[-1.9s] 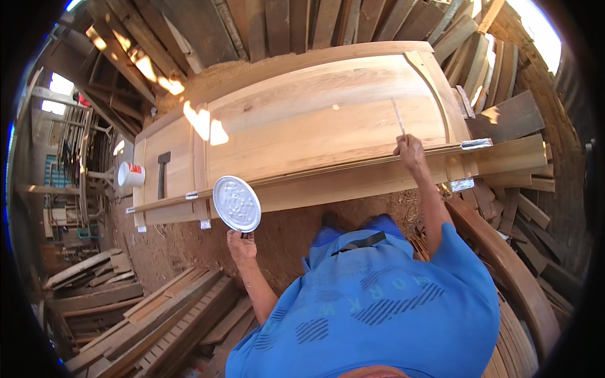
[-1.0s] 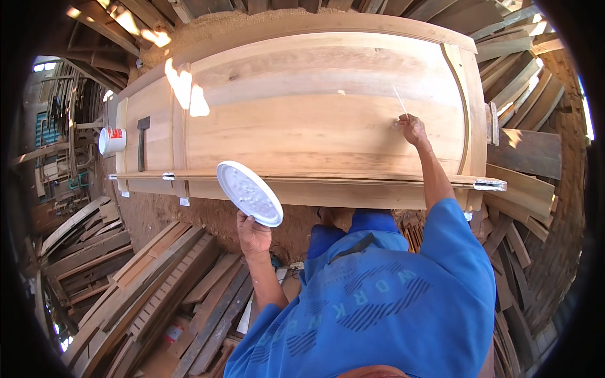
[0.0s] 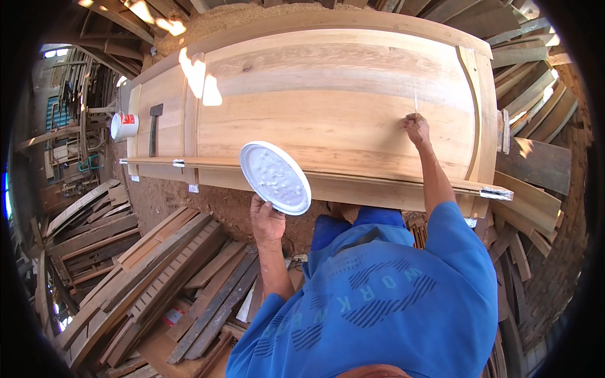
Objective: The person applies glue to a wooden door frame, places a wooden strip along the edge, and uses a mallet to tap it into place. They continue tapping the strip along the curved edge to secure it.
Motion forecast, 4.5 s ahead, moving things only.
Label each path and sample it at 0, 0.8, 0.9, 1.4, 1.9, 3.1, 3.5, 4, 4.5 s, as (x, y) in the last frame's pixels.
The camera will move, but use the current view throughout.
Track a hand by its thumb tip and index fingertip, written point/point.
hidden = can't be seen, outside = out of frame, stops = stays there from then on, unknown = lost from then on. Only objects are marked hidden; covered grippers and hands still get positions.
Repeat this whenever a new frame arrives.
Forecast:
round white plastic lid: (275, 178) (277, 182) (277, 183) (283, 175) (287, 175) (191, 237) (170, 241) (153, 234) (131, 223)
thin glue spreader stick: (416, 100) (417, 103) (413, 104) (408, 104) (407, 108) (188, 194) (161, 212) (139, 208) (121, 201)
left hand: (270, 201)/(265, 193) (272, 205)/(267, 193) (272, 205)/(268, 195) (277, 200)/(273, 191) (276, 199)/(271, 190) (200, 254)/(197, 252) (187, 252)/(186, 253) (170, 248)/(170, 249) (144, 233)/(144, 228)
right hand: (411, 120)/(407, 117) (409, 121)/(420, 125) (407, 122)/(418, 125) (408, 126)/(417, 127) (409, 128)/(417, 128) (201, 204)/(203, 205) (178, 222)/(182, 219) (154, 218)/(158, 215) (133, 206)/(137, 204)

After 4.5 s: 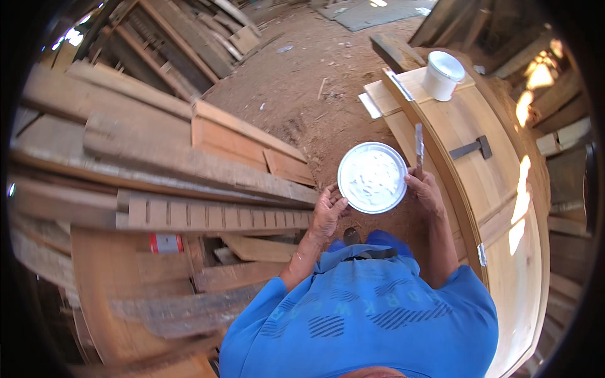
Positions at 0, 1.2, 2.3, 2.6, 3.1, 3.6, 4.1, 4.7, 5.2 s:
round white plastic lid: (372, 177) (445, 75) (446, 54) (446, 74) (447, 74) (447, 74) (447, 74) (445, 70) (424, 26)
thin glue spreader stick: (419, 151) (480, 75) (476, 67) (482, 72) (457, 60) (441, 53) (441, 53) (436, 51) (407, 10)
white glue bucket with red label: (442, 77) (442, 77) (442, 77) (442, 77) (442, 77) (442, 77) (441, 74) (439, 67) (420, 26)
left hand: (346, 198)/(341, 184) (422, 77)/(421, 78) (446, 51)/(441, 31) (461, 79)/(466, 64) (439, 61)/(437, 50) (437, 86)/(442, 71) (429, 85)/(435, 82) (416, 72)/(422, 65) (328, 91)/(327, 85)
right hand: (406, 176)/(404, 177) (464, 101)/(467, 105) (473, 93)/(472, 104) (478, 102)/(475, 110) (457, 90)/(461, 92) (465, 103)/(466, 110) (459, 76)/(460, 77) (455, 66)/(452, 71) (433, 10)/(429, 19)

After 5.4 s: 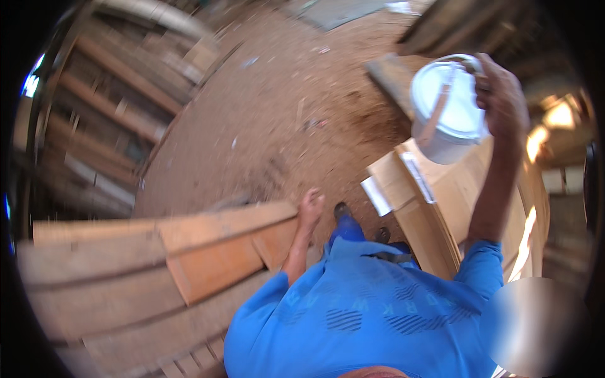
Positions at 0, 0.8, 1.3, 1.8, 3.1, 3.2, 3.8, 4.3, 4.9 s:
round white plastic lid: (449, 99) (250, 159) (250, 182) (256, 191) (258, 184) stops
thin glue spreader stick: (437, 112) (239, 165) (245, 187) (253, 195) (261, 191) stops
white glue bucket with red label: (447, 117) (245, 162) (247, 183) (255, 192) (260, 185) stops
left hand: (322, 197)/(318, 191) (267, 218)/(263, 215) (296, 222)/(293, 224) (292, 201)/(289, 202) (269, 204)/(272, 206) (270, 205)/(272, 207) (278, 184)/(278, 185) (272, 205)/(271, 207) (338, 135)/(336, 126)
right hand: (485, 57)/(471, 65) (255, 153)/(260, 156) (257, 184)/(262, 184) (262, 185)/(266, 186) (274, 185)/(279, 175) (275, 185)/(279, 175) (323, 169)/(328, 171) (296, 179)/(303, 172) (353, 233)/(352, 237)

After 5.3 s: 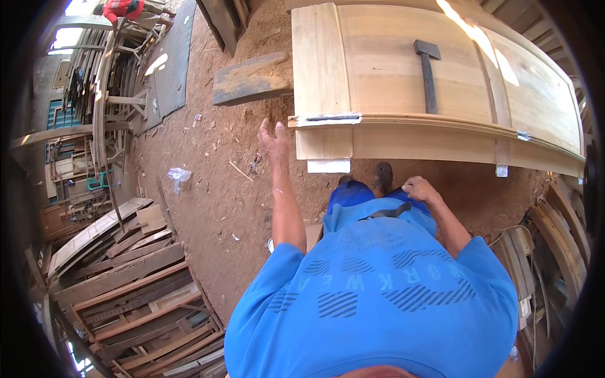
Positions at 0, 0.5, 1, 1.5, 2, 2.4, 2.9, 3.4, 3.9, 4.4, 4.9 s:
left hand: (278, 125)/(266, 121) (279, 168)/(271, 162) (304, 209)/(301, 206) (297, 206)/(294, 202) (291, 181)/(291, 176) (266, 168)/(266, 165) stops
right hand: (402, 189)/(405, 191) (395, 199)/(399, 191) (371, 185)/(369, 176) (368, 178)/(365, 165) (368, 180)/(370, 171) (359, 185)/(365, 175) (353, 176)/(364, 165) (349, 179)/(358, 165) (351, 174)/(357, 161) (334, 176)/(342, 161) (344, 169)/(349, 161)

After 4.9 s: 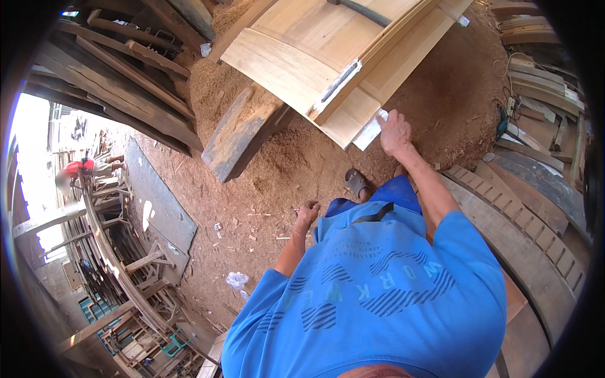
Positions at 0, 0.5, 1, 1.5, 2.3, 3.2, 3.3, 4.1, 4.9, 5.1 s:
long grooved wooden strip with mortises: (408, 24) (408, 24) (408, 24) (408, 24) (408, 24) outside outside outside outside outside
left hand: (319, 204)/(316, 203) (320, 204)/(317, 203) (321, 190)/(317, 188) (327, 195)/(324, 194) (323, 241)/(322, 243) (364, 66)/(356, 55) (391, 62)/(383, 49) (433, 12)/(422, 2) (430, 26)/(419, 23) (451, 35)/(440, 35)
right hand: (383, 128)/(379, 119) (390, 143)/(385, 131) (391, 141)/(388, 125) (334, 175)/(319, 158) (209, 150)/(205, 147) (472, 155)/(468, 163) (472, 164)/(470, 169) (500, 106)/(498, 110) (488, 16)/(484, 19) outside

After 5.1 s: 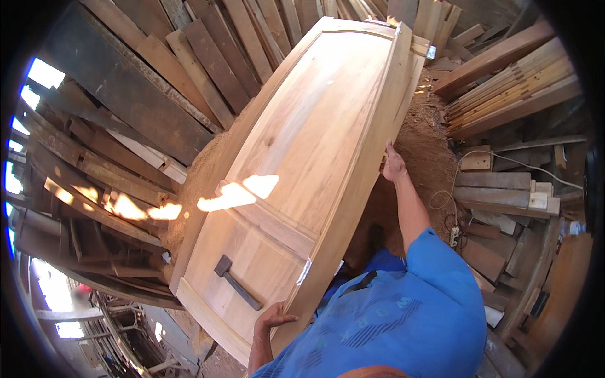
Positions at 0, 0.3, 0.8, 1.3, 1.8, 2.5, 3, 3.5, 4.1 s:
long grooved wooden strip with mortises: (352, 194) (366, 195) (394, 216) (405, 216) (407, 209) (406, 208) (398, 210) (391, 210) (383, 218)
left hand: (298, 319)/(297, 307) (314, 326)/(312, 316) (333, 323)/(327, 319) (349, 316)/(341, 314) (357, 311)/(350, 309) (357, 311)/(351, 310) (352, 308)/(345, 306) (340, 306)/(332, 306) (335, 295)/(326, 299)
right hand: (390, 142)/(378, 144) (385, 145)/(379, 148) (414, 170)/(412, 174) (421, 174)/(419, 177) (422, 169)/(422, 174) (421, 171)/(421, 175) (418, 165)/(419, 169) (413, 164)/(414, 167) (412, 158)/(417, 166)

